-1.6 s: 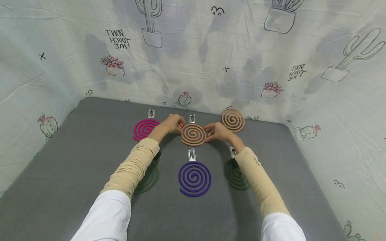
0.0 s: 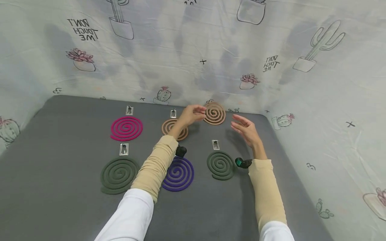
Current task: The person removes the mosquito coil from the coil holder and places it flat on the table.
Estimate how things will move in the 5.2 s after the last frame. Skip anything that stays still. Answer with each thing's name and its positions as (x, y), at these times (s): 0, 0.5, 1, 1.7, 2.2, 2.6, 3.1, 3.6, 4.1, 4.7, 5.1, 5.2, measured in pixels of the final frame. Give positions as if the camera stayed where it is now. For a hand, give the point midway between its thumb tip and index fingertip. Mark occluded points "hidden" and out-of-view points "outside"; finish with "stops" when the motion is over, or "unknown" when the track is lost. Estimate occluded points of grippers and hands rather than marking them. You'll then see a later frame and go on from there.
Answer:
tan spiral mosquito coil: (214, 113) (214, 113) (214, 114) (213, 113) (215, 112) (214, 112) (215, 116) (215, 119) (214, 122) (214, 124) stops
left hand: (204, 113) (206, 112) (201, 113) (203, 114) (202, 112) (201, 112) (203, 114) (203, 117) (203, 121) (203, 123) stops
right hand: (233, 121) (228, 117) (224, 116) (221, 116) (223, 114) (224, 114) (225, 118) (224, 120) (224, 125) (224, 126) stops

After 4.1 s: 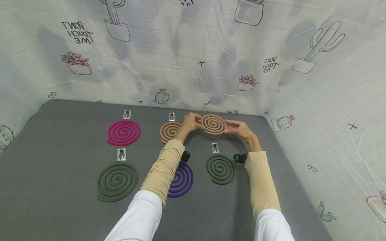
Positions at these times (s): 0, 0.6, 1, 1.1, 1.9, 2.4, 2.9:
left hand: (202, 123) (202, 126) (203, 127) (203, 127) (202, 128) (203, 131) (202, 132)

